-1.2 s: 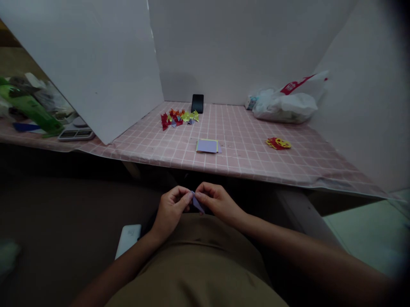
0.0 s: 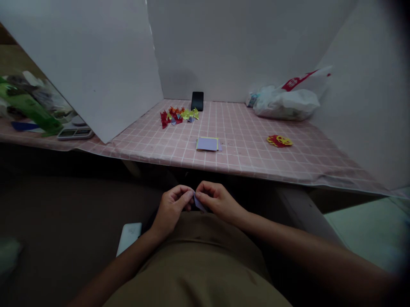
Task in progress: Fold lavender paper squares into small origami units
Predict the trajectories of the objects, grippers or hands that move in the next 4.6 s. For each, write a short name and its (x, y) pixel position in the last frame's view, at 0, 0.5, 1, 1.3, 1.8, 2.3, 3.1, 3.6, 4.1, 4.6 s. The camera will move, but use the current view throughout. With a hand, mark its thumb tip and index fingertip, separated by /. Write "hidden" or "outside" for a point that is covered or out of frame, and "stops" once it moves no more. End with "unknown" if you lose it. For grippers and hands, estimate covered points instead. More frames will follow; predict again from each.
folded lavender origami paper: (198, 202) (198, 202) (198, 203) (198, 203) (198, 203) (196, 202) (196, 203) (200, 196) (211, 181) (209, 176)
left hand: (193, 192)/(194, 196) (193, 192)/(194, 196) (194, 192)/(194, 196) (194, 192)/(194, 196) (193, 192)/(193, 196) (191, 189)/(193, 194) (194, 192)/(192, 197) (198, 185)/(195, 191) (211, 175)/(207, 181) (209, 172)/(205, 177)
right hand: (195, 195)/(198, 200) (194, 195)/(198, 201) (195, 194)/(198, 200) (195, 195)/(198, 201) (194, 195)/(198, 201) (195, 195)/(198, 200) (194, 196)/(197, 201) (198, 189)/(200, 195) (210, 171)/(215, 180) (210, 170)/(213, 177)

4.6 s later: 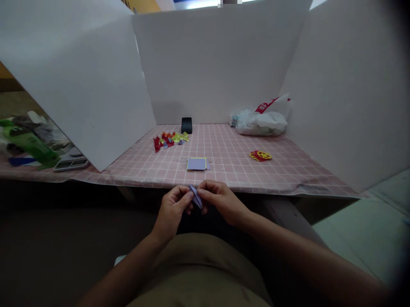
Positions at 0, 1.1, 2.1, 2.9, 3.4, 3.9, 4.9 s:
folded lavender origami paper: (196, 196) (194, 188) (194, 189) (194, 192) (194, 193) (194, 192) (191, 195)

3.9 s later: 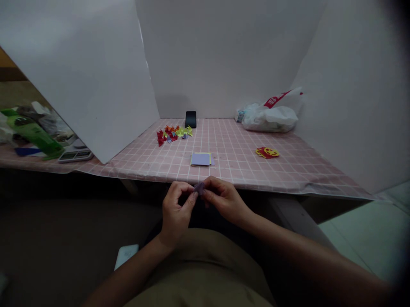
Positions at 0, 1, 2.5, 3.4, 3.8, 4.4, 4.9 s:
folded lavender origami paper: (199, 188) (196, 190) (189, 189) (189, 192) stops
left hand: (196, 193)/(195, 193) (196, 194)/(197, 198) (192, 193)/(191, 190) (191, 191)/(189, 195) stops
right hand: (200, 192)/(202, 195) (198, 194)/(198, 193) (199, 196)/(198, 201) (197, 197)/(197, 199) (196, 197)/(198, 205) stops

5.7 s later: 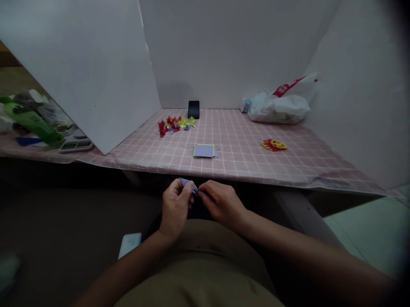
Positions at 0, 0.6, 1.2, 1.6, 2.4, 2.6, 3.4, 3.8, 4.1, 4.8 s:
folded lavender origami paper: (190, 186) (191, 187) (196, 190) (196, 190) (198, 197) (200, 199) (204, 209) (203, 213) (202, 213) (200, 210)
left hand: (192, 182)/(191, 192) (192, 183)/(192, 192) (198, 193)/(196, 198) (197, 191)/(195, 189) (198, 195)/(196, 196) (198, 197)/(197, 198) (202, 206)/(200, 207) (203, 208)/(199, 209) (200, 208)/(198, 210) (200, 205)/(197, 206)
right hand: (200, 193)/(198, 197) (199, 194)/(199, 198) (204, 189)/(204, 196) (200, 193)/(200, 195) (203, 192)/(202, 197) (206, 195)/(203, 200) (210, 210)/(211, 212) (210, 215)/(210, 216) (210, 216)/(209, 216) (206, 207)/(209, 216)

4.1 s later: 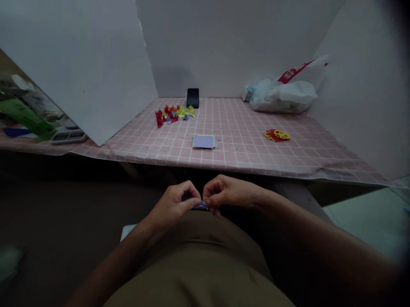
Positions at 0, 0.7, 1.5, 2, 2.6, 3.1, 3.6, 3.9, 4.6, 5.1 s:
folded lavender origami paper: (202, 205) (199, 202) (198, 196) (199, 203) (201, 203) (197, 189) (199, 199) (200, 199) (198, 200) (197, 197)
left hand: (200, 200)/(198, 202) (200, 197)/(196, 198) (197, 193)/(196, 196) (200, 196)/(198, 202) (200, 198)/(196, 204) (197, 186)/(194, 192) (201, 192)/(200, 196) (200, 193)/(201, 196) (199, 191)/(198, 197) (198, 189)/(197, 194)
right hand: (210, 208)/(209, 208) (205, 199)/(209, 208) (205, 193)/(207, 201) (202, 198)/(203, 203) (206, 196)/(214, 204) (198, 190)/(200, 193) (202, 189)/(203, 194) (203, 186)/(204, 194) (199, 190)/(202, 190) (198, 193)/(201, 198)

